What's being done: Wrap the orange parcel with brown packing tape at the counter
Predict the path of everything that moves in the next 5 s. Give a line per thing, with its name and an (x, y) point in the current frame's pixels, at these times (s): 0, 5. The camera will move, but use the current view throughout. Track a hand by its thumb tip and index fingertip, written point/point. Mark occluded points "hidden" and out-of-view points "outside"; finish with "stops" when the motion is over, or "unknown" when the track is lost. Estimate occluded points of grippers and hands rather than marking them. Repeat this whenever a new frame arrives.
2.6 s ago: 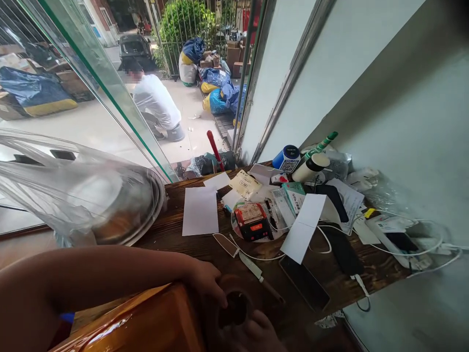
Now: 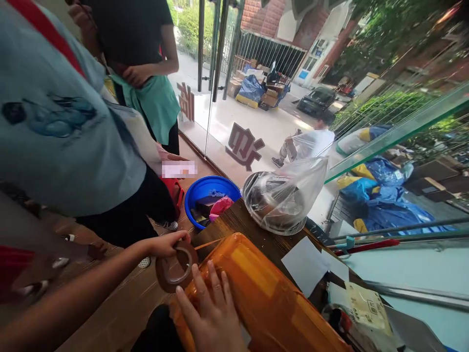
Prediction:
brown packing tape roll: (177, 266) outside
orange taped parcel: (256, 303) (244, 318)
left hand: (173, 256)/(193, 245) outside
right hand: (187, 314)/(182, 284) outside

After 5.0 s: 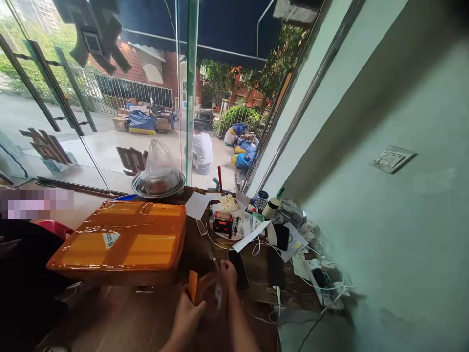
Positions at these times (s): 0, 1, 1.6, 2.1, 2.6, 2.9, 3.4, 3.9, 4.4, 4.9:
brown packing tape roll: (205, 293) (221, 269) (219, 281) (222, 284) (221, 285) (221, 284) (220, 284) (220, 283) (226, 265) (243, 222)
small knife with wooden handle: (218, 267) (214, 254) stops
left hand: (201, 302)/(193, 286) (216, 266)/(220, 257) (216, 272)/(219, 277) (221, 269)/(220, 273) (221, 271)/(223, 267) (221, 270)/(225, 273) (221, 272)/(223, 276) (218, 273)/(220, 277) (216, 250)/(217, 243) (188, 243)/(193, 230)
right hand: (228, 253)/(221, 264) (218, 276)/(229, 262) (216, 285)/(225, 270) (225, 269)/(222, 265) (222, 269)/(221, 272) (223, 270)/(221, 272) (223, 272)/(221, 274) (223, 274)/(220, 269) (222, 266)/(220, 262) (228, 217)/(234, 216)

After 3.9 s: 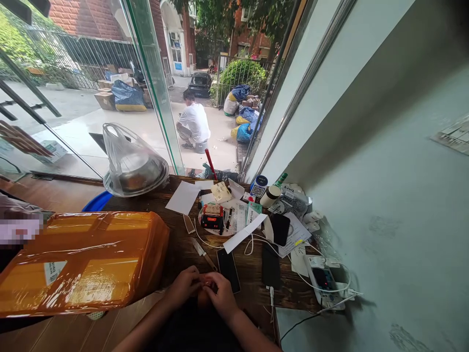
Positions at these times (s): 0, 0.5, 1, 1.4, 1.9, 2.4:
brown packing tape roll: (204, 292) (211, 272) (234, 217) (230, 217) stops
orange taped parcel: (84, 262) (84, 262) (84, 262) (100, 267) (95, 262) (100, 257)
left hand: (200, 283)/(203, 287) (198, 260)/(200, 249) (148, 272)/(155, 254) (54, 247)/(29, 252) (105, 239)/(107, 217) (107, 224)/(114, 212)
right hand: (204, 288)/(202, 281) (202, 280)/(204, 269) (215, 216)/(223, 211) (114, 240)/(137, 213) (102, 236)/(136, 210) (130, 218)/(149, 214)

